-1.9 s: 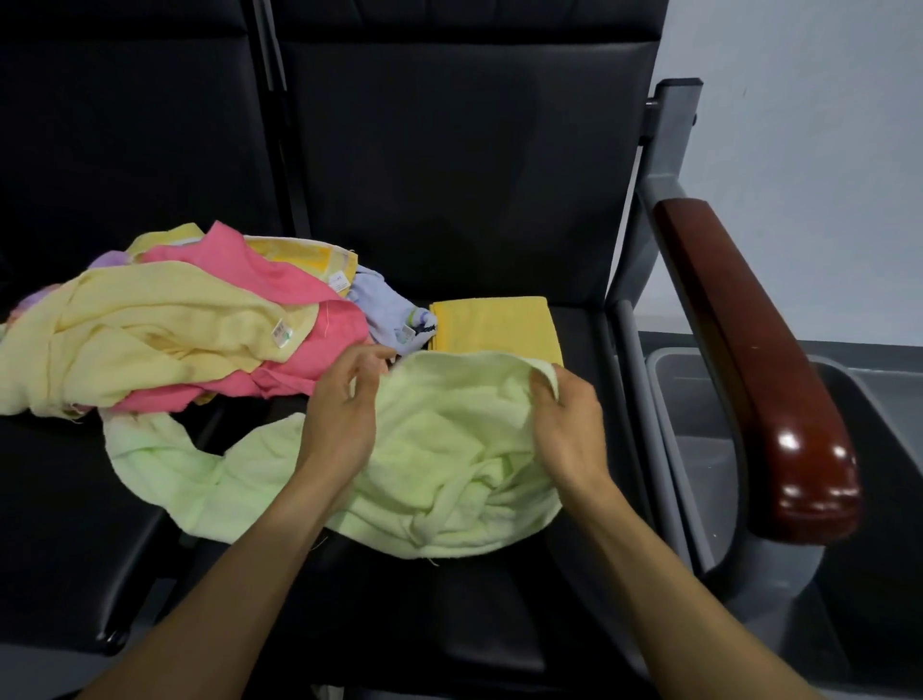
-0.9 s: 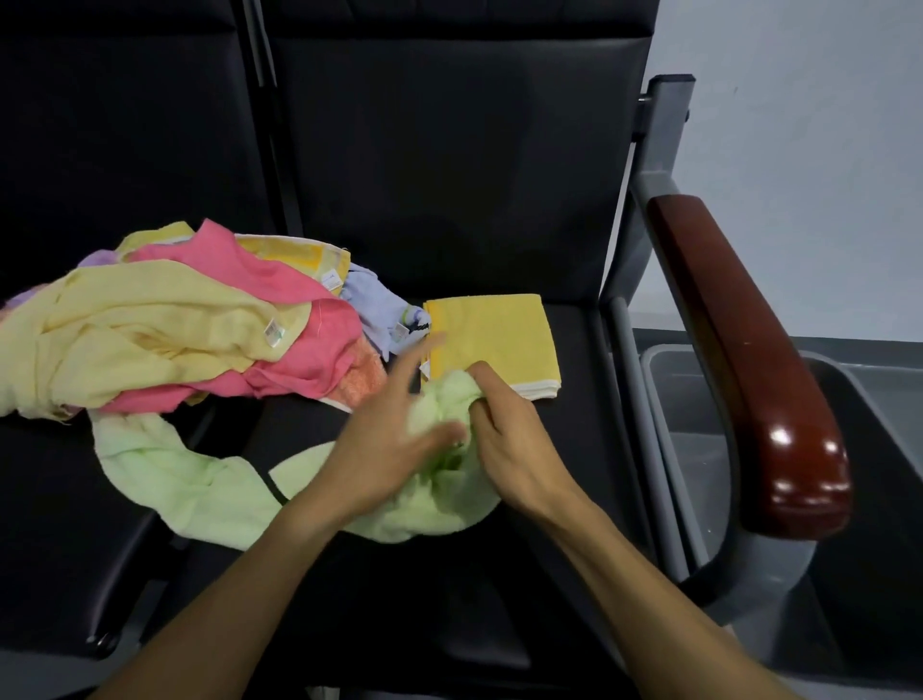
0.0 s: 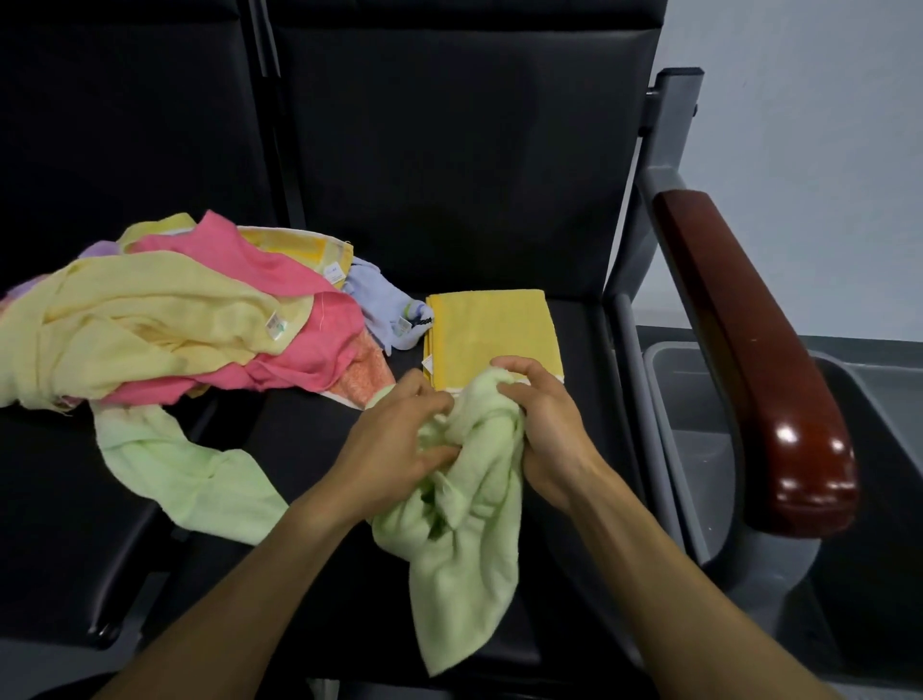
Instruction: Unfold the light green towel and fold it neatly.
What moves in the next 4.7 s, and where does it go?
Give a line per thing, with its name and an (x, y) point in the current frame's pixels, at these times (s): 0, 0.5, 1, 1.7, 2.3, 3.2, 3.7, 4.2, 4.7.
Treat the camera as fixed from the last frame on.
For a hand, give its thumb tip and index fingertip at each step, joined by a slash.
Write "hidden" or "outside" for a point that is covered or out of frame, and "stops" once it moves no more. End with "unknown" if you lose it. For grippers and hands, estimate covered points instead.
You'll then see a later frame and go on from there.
plain light green towel: (464, 505) (410, 463) (440, 468) (415, 453) (417, 461) (433, 472) (433, 471) (408, 469) (405, 466)
left hand: (460, 448)/(452, 427) (388, 370)/(399, 372) (440, 393)/(434, 401) (397, 364)/(385, 383) (403, 379)/(415, 372) (440, 399)/(440, 397) (441, 396)/(438, 389) (392, 407)/(404, 407) (367, 394)/(377, 391)
right hand: (498, 388)/(484, 368) (425, 453)/(439, 422) (463, 400)/(472, 412) (452, 407)/(464, 418) (479, 398)/(449, 394) (459, 386)/(457, 405) (446, 389)/(458, 408) (420, 467)/(473, 456) (421, 458)/(475, 463)

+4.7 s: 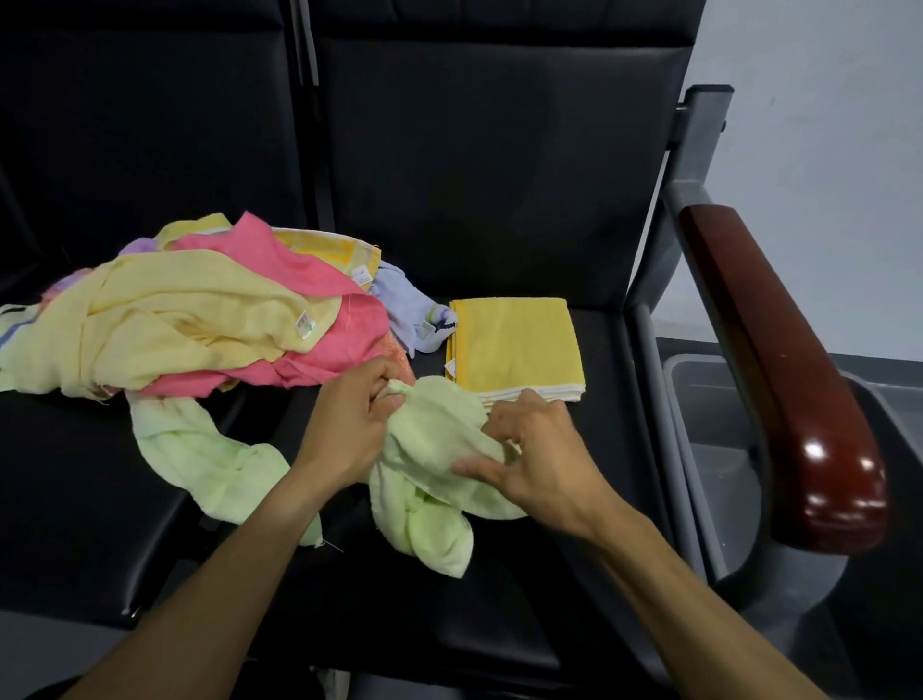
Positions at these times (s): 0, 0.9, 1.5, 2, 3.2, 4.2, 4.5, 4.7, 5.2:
plain light green towel: (433, 466) (436, 466) (432, 466) (438, 469) (431, 470) (433, 457) (435, 456) (439, 459) (467, 422)
left hand: (397, 394)/(406, 392) (320, 364)/(326, 359) (323, 364)/(328, 361) (310, 367)/(317, 360) (282, 360)/(294, 352) (269, 360)/(278, 352) (269, 356)/(279, 343) (260, 360)/(273, 349) (106, 188)/(136, 208)
right hand: (450, 459)/(501, 466) (503, 446)/(552, 450) (526, 491)/(538, 487) (518, 452)/(534, 451) (592, 477)/(605, 475) (594, 436)/(629, 441) (602, 420)/(609, 421) (625, 400)/(628, 408) (821, 214)/(837, 254)

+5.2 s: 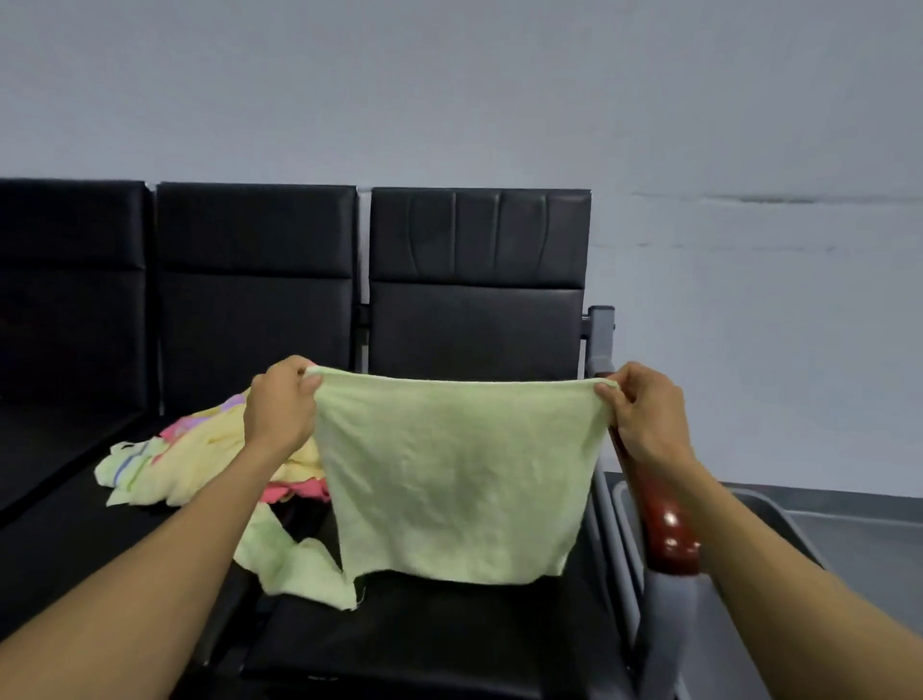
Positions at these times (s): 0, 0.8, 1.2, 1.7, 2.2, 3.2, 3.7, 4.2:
plain light green towel: (459, 476) (460, 490) (460, 590) (464, 589) (460, 605) (463, 622) (462, 624) (463, 631)
left hand: (307, 372)/(314, 379) (284, 388)/(288, 398) (318, 433)/(321, 442) (365, 464)/(363, 471) (436, 490)/(430, 497) (457, 539)/(445, 531) (450, 541)/(445, 532) (451, 535)/(451, 528)
right hand: (599, 380)/(606, 396) (656, 386)/(652, 399) (619, 434)/(619, 444) (570, 469)/(569, 480) (497, 492)/(502, 510) (487, 519)/(472, 516) (460, 548)/(447, 521) (471, 546)/(467, 540)

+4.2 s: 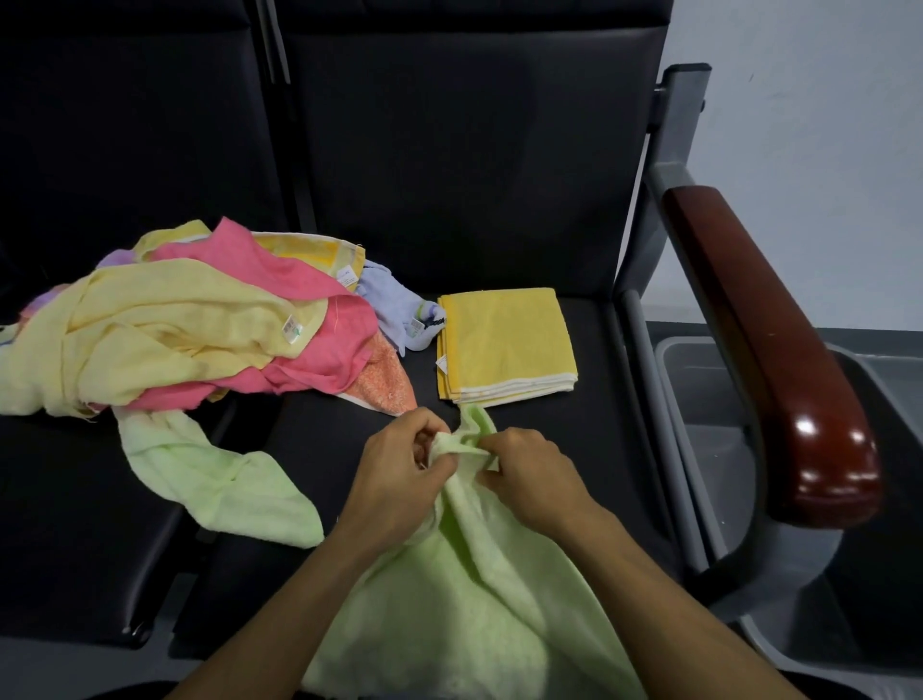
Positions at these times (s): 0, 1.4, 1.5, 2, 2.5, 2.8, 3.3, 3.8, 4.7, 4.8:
plain light green towel: (473, 585) (460, 572) (465, 563) (495, 456) (493, 587) (451, 655) (476, 591) (472, 555) (461, 576) (463, 575)
left hand: (450, 457)/(449, 450) (375, 369)/(390, 370) (356, 339)/(377, 347) (272, 198)/(296, 249) (200, 224)/(240, 262) (241, 347)/(264, 371) (380, 403)/(386, 413) (400, 393)/(413, 396) (406, 470)/(406, 449) (414, 477)/(412, 455)
right hand: (480, 461)/(473, 450) (572, 371)/(576, 381) (598, 338)/(600, 350) (728, 183)/(743, 228) (793, 229)/(784, 277) (683, 356)/(679, 385) (557, 401)/(568, 417) (535, 399)/(542, 410) (515, 486)/(515, 474) (520, 488)/(511, 468)

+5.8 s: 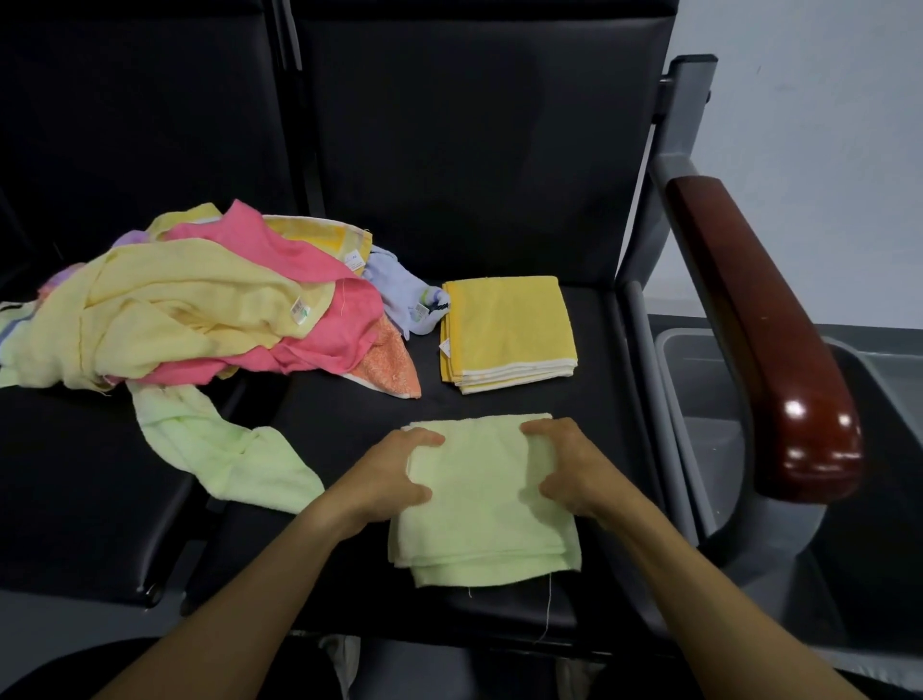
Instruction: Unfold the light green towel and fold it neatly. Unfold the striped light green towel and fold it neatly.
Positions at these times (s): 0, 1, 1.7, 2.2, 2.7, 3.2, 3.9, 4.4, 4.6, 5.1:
plain light green towel: (483, 501) (479, 523) (476, 474) (485, 429) (510, 319) stops
striped light green towel: (219, 450) (219, 450) (219, 450) (219, 450) (219, 450) (219, 450) (219, 450) (259, 404) (276, 407) (272, 404)
left hand: (428, 493)/(446, 438) (426, 454)/(413, 423) (435, 475)/(443, 435) (442, 428)/(446, 371) (469, 321)/(463, 295) (494, 317)/(482, 284) (277, 426)/(288, 393) (225, 444)/(244, 398) (239, 415)/(264, 408) (221, 433)/(238, 382)
right hand: (546, 480)/(523, 425) (524, 447)/(530, 419) (517, 464)/(507, 428) (547, 424)/(509, 381) (543, 306)/(552, 285) (514, 311)/(526, 280) (300, 445)/(312, 404) (314, 385)/(294, 387) (309, 350)/(293, 368) (285, 407)/(301, 422)

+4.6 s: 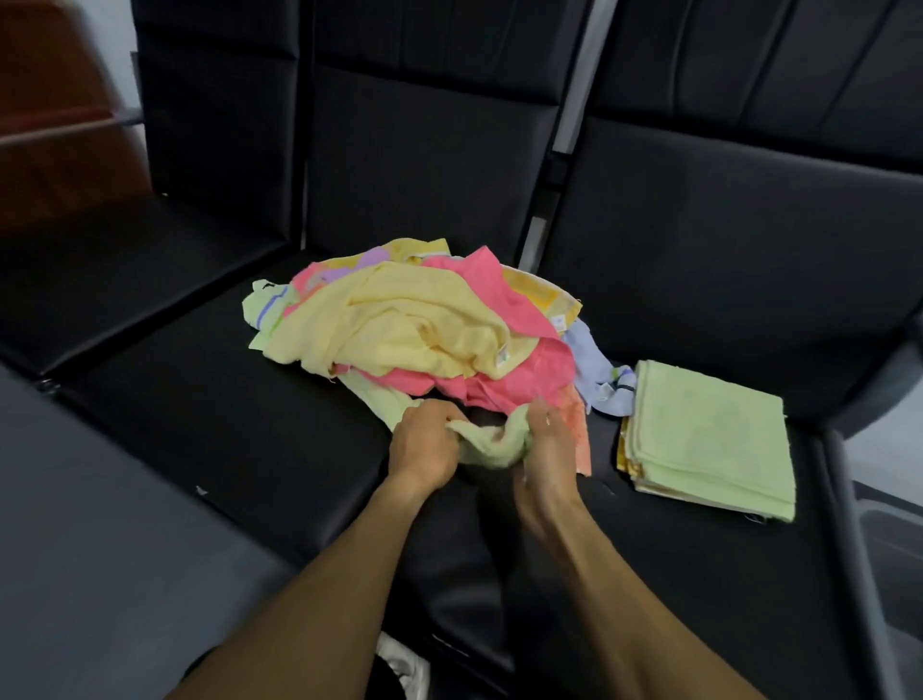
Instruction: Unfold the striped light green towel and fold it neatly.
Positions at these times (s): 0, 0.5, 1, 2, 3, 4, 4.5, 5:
striped light green towel: (469, 437) (459, 432) (474, 439) (592, 521) (581, 514) (632, 511) (626, 512) (621, 514)
left hand: (443, 435)/(467, 437) (418, 444)/(439, 402) (483, 423)/(508, 417) (620, 564)/(614, 547) (661, 492)/(678, 499) (651, 453)/(643, 458) (662, 488)/(659, 499) (680, 462)/(662, 413)
right hand: (531, 401)/(514, 412) (493, 445)/(496, 462) (493, 436)/(512, 417) (728, 582)/(742, 540) (749, 513)/(740, 506) (874, 478)/(862, 497) (839, 485)/(825, 491) (737, 506)/(764, 457)

